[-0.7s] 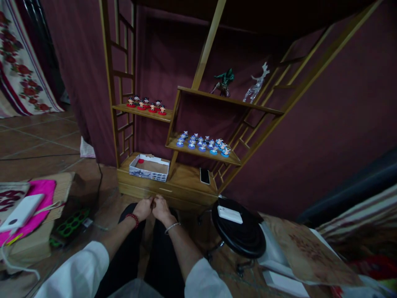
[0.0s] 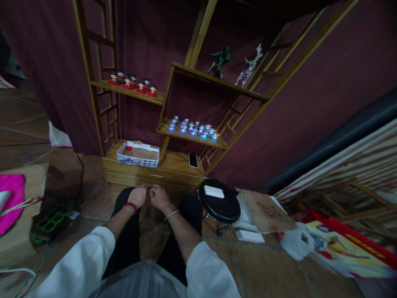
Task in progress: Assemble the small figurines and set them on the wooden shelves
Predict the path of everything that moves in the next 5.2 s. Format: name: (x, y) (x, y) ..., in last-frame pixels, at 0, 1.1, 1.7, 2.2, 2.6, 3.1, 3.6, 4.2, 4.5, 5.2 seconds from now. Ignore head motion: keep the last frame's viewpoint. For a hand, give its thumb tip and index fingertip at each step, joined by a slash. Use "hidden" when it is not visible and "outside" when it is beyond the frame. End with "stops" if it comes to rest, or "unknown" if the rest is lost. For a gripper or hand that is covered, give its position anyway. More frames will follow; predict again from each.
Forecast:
left hand: (147, 192)/(148, 192) (143, 190)/(147, 189) (142, 192)/(145, 190) (142, 190)/(144, 190) (145, 191)/(148, 191) (136, 195)/(140, 190) (130, 189)/(134, 184) (121, 208)/(123, 205) (122, 207)/(122, 206) (132, 199)/(133, 197)
right hand: (152, 193)/(148, 193) (160, 193)/(155, 192) (157, 190)/(151, 190) (154, 189)/(149, 188) (154, 189)/(149, 188) (138, 190)/(132, 190) (139, 183)/(134, 181) (152, 179)/(148, 177) (157, 179)/(153, 177) (160, 180)/(156, 178)

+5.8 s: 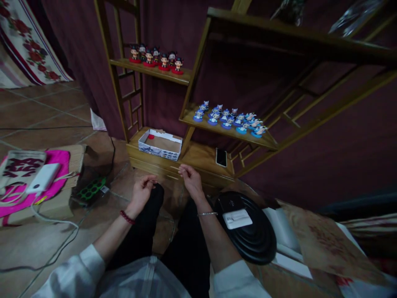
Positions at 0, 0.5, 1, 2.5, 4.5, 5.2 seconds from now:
left hand: (153, 180)/(157, 177) (158, 164)/(157, 157) unknown
right hand: (183, 169)/(180, 166) (170, 155)/(168, 147) (171, 155)/(168, 150) (183, 152)/(183, 148) (181, 142)/(181, 145) (182, 147)/(182, 150)

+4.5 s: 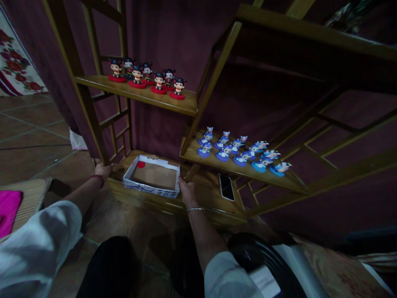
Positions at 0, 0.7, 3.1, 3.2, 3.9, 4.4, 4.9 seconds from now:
shallow white patterned cardboard box: (153, 175) (151, 183) (149, 205) (149, 203) (149, 205) stops
left hand: (115, 165)/(110, 166) (109, 176)/(103, 176) (93, 205)/(91, 205) (93, 207)/(91, 207) unknown
right hand: (179, 177)/(179, 179) (180, 183)/(179, 186) (183, 200)/(184, 205) (183, 201)/(184, 206) (183, 201)/(186, 209) (183, 201)/(185, 208) (182, 202)/(184, 206)

